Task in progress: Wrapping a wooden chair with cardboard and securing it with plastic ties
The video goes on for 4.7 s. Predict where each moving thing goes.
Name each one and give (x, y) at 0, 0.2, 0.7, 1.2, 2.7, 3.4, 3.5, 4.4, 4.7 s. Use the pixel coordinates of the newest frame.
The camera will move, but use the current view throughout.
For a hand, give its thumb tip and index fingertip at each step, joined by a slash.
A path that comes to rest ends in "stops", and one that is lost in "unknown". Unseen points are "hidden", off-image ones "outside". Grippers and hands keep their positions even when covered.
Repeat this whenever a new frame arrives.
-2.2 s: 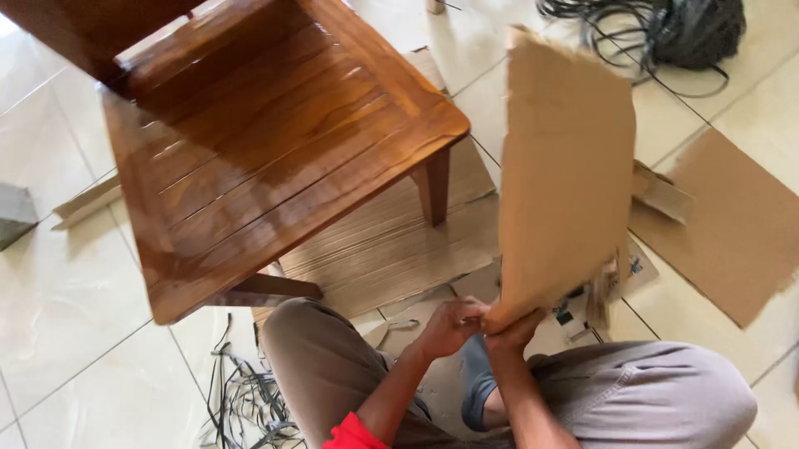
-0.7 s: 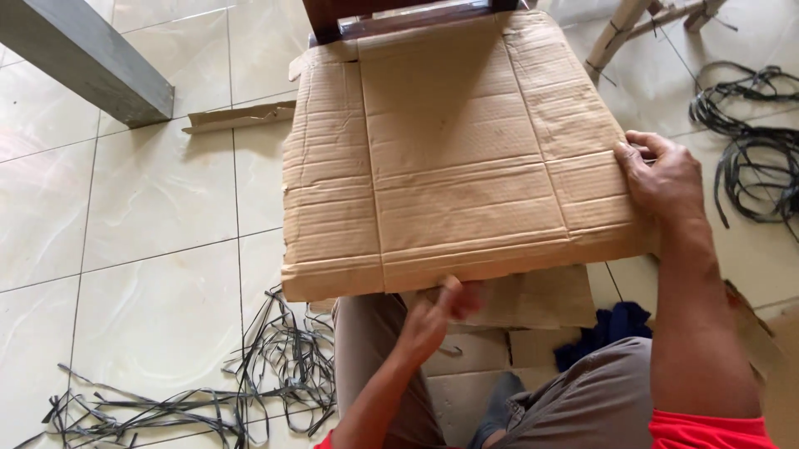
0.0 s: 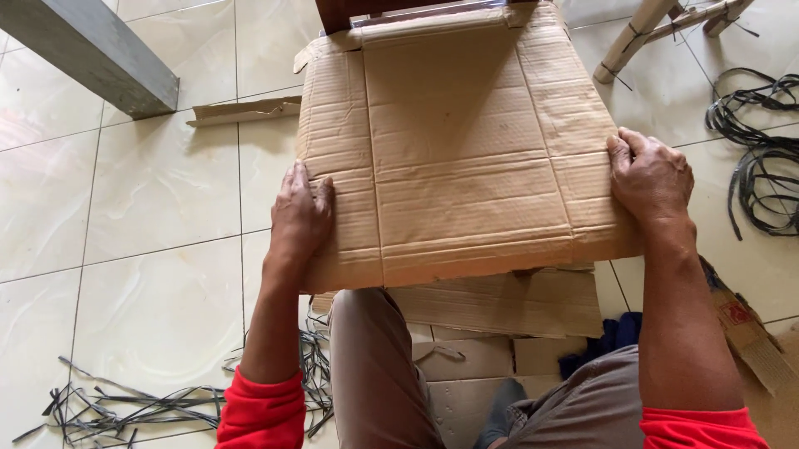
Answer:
brown wooden chair: (449, 137) (454, 140) (447, 134) (443, 128) (467, 115) (510, 99) (517, 99) (520, 92) (523, 91)
large creased cardboard sheet: (456, 150) (460, 150) (453, 138) (446, 128) (470, 111) (515, 91) (523, 88) (524, 79) (530, 76)
left hand: (329, 178)/(298, 164) (323, 166)/(312, 186) (448, 259)/(445, 202) (402, 212)/(427, 197) (437, 200)/(453, 178) (495, 163)/(514, 137) (513, 154)/(520, 127) (417, 195)/(409, 172) (434, 193)/(419, 169)
right hand: (615, 137)/(623, 132) (619, 136)/(624, 147) (620, 131)/(618, 150) (608, 148)/(608, 172) (634, 129)/(633, 153) (572, 147)/(577, 121) (585, 130)/(583, 111) (583, 141)/(585, 144) (598, 125)/(593, 131)

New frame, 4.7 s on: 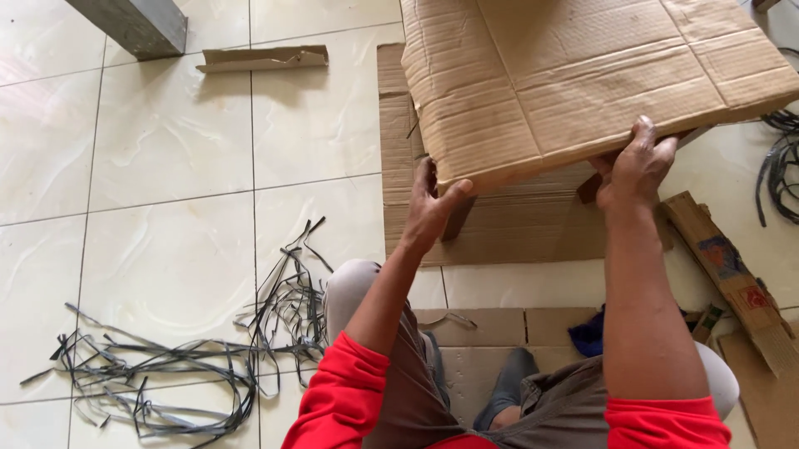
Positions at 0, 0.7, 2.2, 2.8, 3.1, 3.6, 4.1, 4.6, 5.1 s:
brown wooden chair: (574, 77) (542, 88) (515, 96) (503, 85) (494, 77) (486, 81) (472, 83) (453, 103) (452, 90)
large creased cardboard sheet: (584, 60) (574, 70) (550, 69) (533, 54) (530, 41) (521, 45) (500, 46) (477, 75) (489, 63)
left hand: (466, 185)/(448, 155) (564, 240)/(522, 191) (444, 149)/(445, 138) (349, 101)/(338, 92) (370, 87)/(345, 74) (371, 95)/(363, 91) (359, 125)/(345, 112) (334, 168)/(326, 147) (399, 210)/(395, 199)
right hand: (650, 120)/(641, 125) (693, 95)/(679, 84) (558, 214)/(631, 172) (579, 198)/(644, 141) (601, 172)/(661, 124) (585, 172)/(661, 112) (589, 154)/(653, 98) (581, 165)/(609, 143) (543, 207)/(573, 200)

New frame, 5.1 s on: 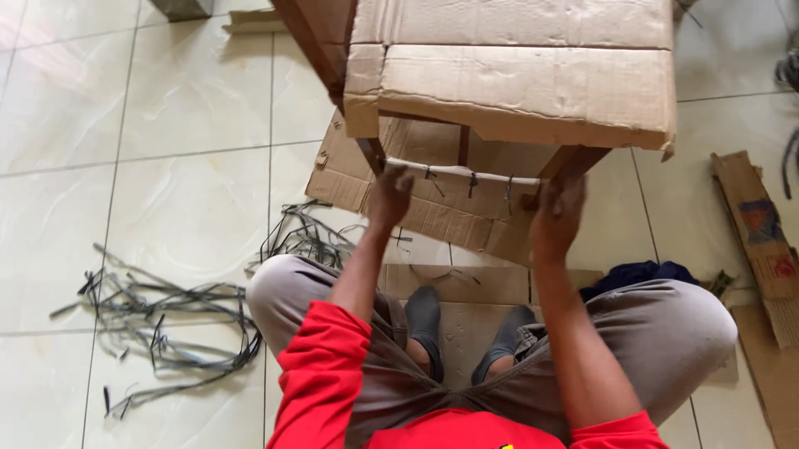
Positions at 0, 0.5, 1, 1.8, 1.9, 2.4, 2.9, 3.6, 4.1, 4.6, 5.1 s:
narrow cardboard strip with green tip: (717, 287) (717, 287) (717, 287) (717, 287) (717, 287) (775, 359) (728, 344) (709, 343) (715, 334) (721, 320) (705, 337)
left hand: (410, 179)/(407, 168) (486, 222)/(485, 215) (539, 255)/(539, 246) (569, 312)/(569, 304) (570, 313)/(571, 306) (571, 307)/(569, 302) (577, 307)/(579, 303) (574, 303)/(575, 297) (579, 302)/(582, 296) (590, 306)/(596, 295) (592, 294)/(598, 265)
right hand: (556, 180)/(587, 174) (524, 233)/(539, 227) (539, 287)/(553, 280) (566, 324)/(579, 320) (570, 317)/(584, 314) (647, 373)/(649, 387) (631, 376)/(643, 381) (633, 376)/(645, 387) (634, 364)/(628, 363) (680, 343)/(678, 340) (737, 300)/(773, 299)

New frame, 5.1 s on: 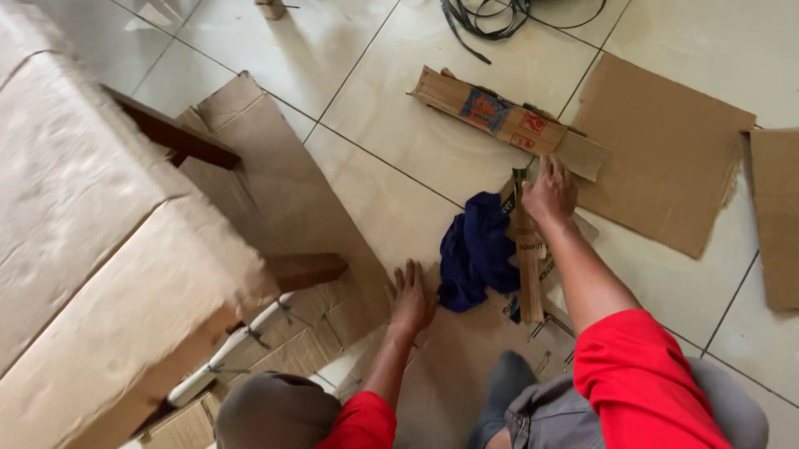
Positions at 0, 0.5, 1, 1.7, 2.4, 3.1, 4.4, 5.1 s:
folded cardboard strip with blue and orange print: (502, 117) (499, 114) (469, 132) (448, 277) (450, 294) (487, 309) outside outside
curved cardboard strip with red label and blue band: hidden hidden hidden (429, 304) (432, 300) (401, 358) outside outside
plain curved cardboard strip: hidden hidden hidden (442, 288) (441, 282) (421, 295) (282, 293) (292, 292)
left hand: (435, 298)/(418, 266) (437, 298)/(417, 265) (441, 299)/(420, 266) (435, 304)/(428, 288) (431, 332)/(427, 322) (408, 329)/(397, 295) (276, 312)/(288, 299) (281, 272)/(260, 259)
right hand: (526, 185)/(544, 159) (532, 154)/(532, 140) (510, 182)/(508, 172) (454, 297)/(452, 321) (466, 318)/(467, 334) (474, 316)/(488, 291) (278, 310)/(274, 266) (299, 282)/(299, 261)

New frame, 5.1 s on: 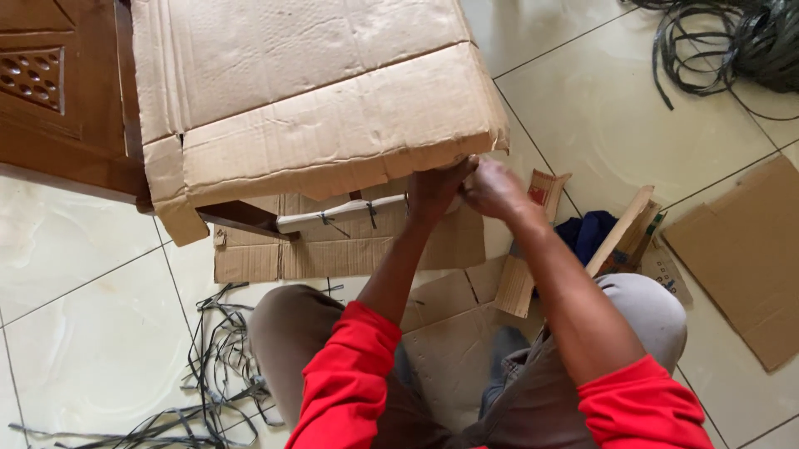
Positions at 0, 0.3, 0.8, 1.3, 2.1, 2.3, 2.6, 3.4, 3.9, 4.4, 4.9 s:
large creased cardboard sheet: (312, 81) (312, 81) (327, 77) (312, 79) (311, 105) stops
plain curved cardboard strip: (459, 190) (457, 192) (460, 186) (460, 192) (459, 190) (458, 193) (461, 189) (419, 209) (423, 198) stops
left hand: (475, 165)/(455, 149) (470, 152)/(438, 144) (476, 181)/(455, 159) (479, 185)/(457, 163) (463, 184)/(452, 174) (460, 186)/(449, 176) (454, 189)/(445, 178) (391, 248)/(381, 232) (383, 263)/(373, 244) (421, 196)/(409, 176) (414, 196)/(405, 175)
right hand: (470, 185)/(472, 171) (488, 168)/(515, 123) (475, 143)/(511, 82) (471, 123)/(515, 92) (446, 194)/(466, 155) (436, 201)/(452, 164) (437, 199)/(453, 163) (398, 216)/(413, 177) (401, 207)/(416, 172) (403, 210)/(417, 174) (406, 215)/(430, 179)

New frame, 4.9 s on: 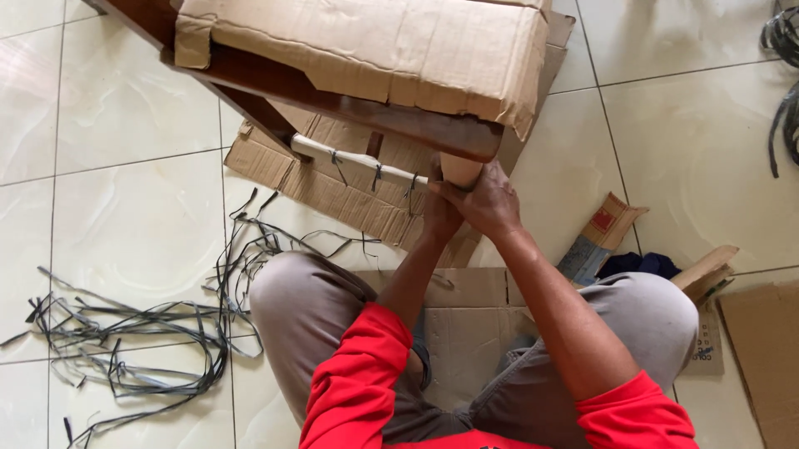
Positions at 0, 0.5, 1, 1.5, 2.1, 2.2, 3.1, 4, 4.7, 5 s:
plain curved cardboard strip: (459, 177) (459, 204) (452, 207) (452, 207) (452, 207) (452, 207) (452, 207) (445, 183) (442, 188) (439, 190)
thin black plastic tie: hidden hidden (351, 251) (351, 251) (367, 256) (365, 258) (431, 224) (472, 189) (459, 174) (454, 175)
left hand: (451, 173)/(449, 151) (420, 241)/(398, 212) (378, 275)/(365, 254) (373, 272)/(370, 257) (382, 273)/(383, 265) (378, 268)/(379, 261) (401, 216)/(388, 204) (451, 191)/(428, 152) (427, 163)/(431, 151) (423, 156)/(425, 144)
right hand: (435, 186)/(471, 160) (444, 239)/(489, 198) (409, 305)/(428, 291) (411, 305)/(425, 292) (412, 300)/(418, 287) (412, 297)/(420, 287) (471, 233)/(473, 238) (452, 189)/(461, 163) (427, 180)/(444, 151) (430, 182)/(441, 151)

